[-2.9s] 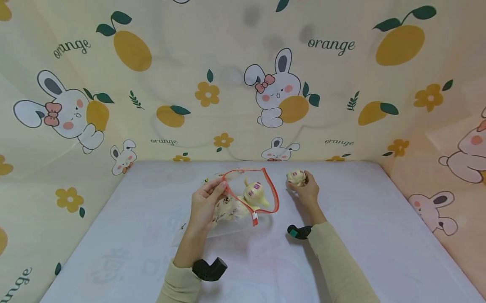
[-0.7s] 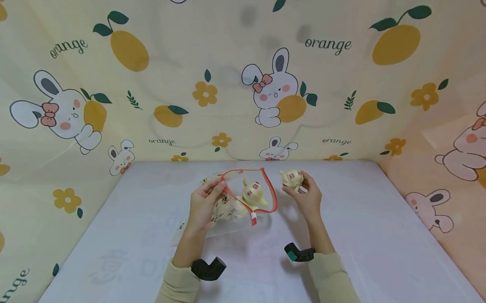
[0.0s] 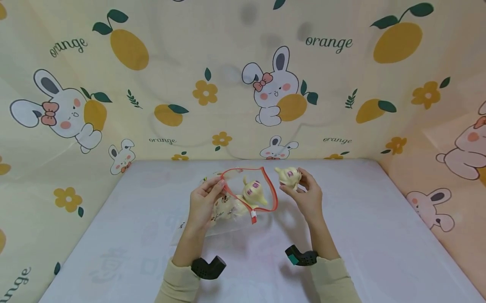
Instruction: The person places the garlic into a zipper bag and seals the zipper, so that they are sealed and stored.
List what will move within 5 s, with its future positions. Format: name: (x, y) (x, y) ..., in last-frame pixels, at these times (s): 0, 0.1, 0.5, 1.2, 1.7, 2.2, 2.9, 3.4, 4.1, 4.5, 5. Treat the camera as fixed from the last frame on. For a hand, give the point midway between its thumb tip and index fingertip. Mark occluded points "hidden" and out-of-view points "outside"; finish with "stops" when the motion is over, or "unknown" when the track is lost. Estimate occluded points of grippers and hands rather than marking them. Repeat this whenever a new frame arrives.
pale garlic bulb: (290, 177) (290, 177) (288, 175) (280, 176) (272, 181) (261, 186) (254, 189) (243, 189) hidden hidden hidden
right hand: (294, 178) (294, 177) (293, 176) (287, 177) (278, 183) (268, 188) (262, 192) (257, 193) (268, 193) (282, 192) (284, 200)

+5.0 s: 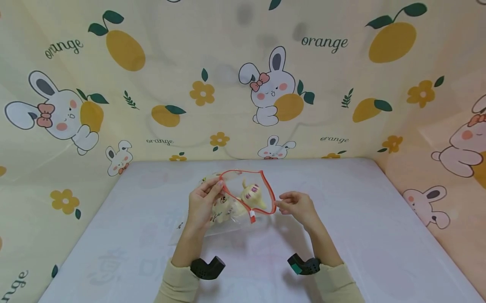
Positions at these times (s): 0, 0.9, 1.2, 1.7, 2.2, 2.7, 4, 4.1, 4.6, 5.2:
left hand: (228, 180) (230, 183) (234, 185) (240, 189) (249, 194) (258, 201) (270, 214) (267, 210) (261, 198) (269, 218)
right hand: (281, 200) (277, 209) (277, 208) (278, 207) (279, 206) (279, 206) (278, 209) (276, 209) (272, 222) (275, 233)

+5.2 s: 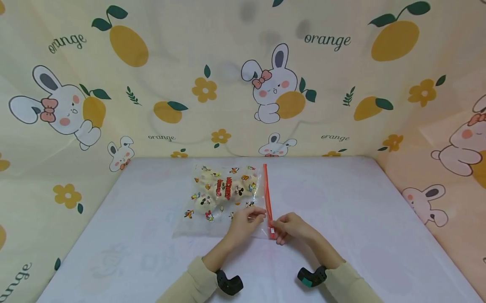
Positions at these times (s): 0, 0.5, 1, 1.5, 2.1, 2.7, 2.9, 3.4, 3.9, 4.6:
left hand: (270, 215) (281, 244) (281, 238) (281, 231) stops

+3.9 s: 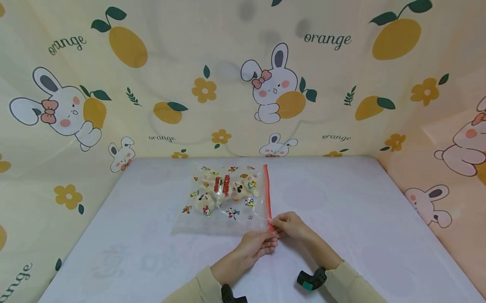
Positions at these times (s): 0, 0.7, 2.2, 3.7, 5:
right hand: (274, 225) (273, 222) (272, 212) (271, 206) (270, 204)

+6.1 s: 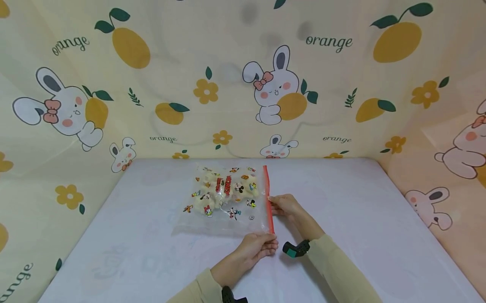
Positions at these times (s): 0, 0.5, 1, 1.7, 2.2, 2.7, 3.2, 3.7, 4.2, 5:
right hand: (272, 200) (272, 198) (272, 196) (271, 195) (272, 193) (271, 191) (271, 190) (271, 188) stops

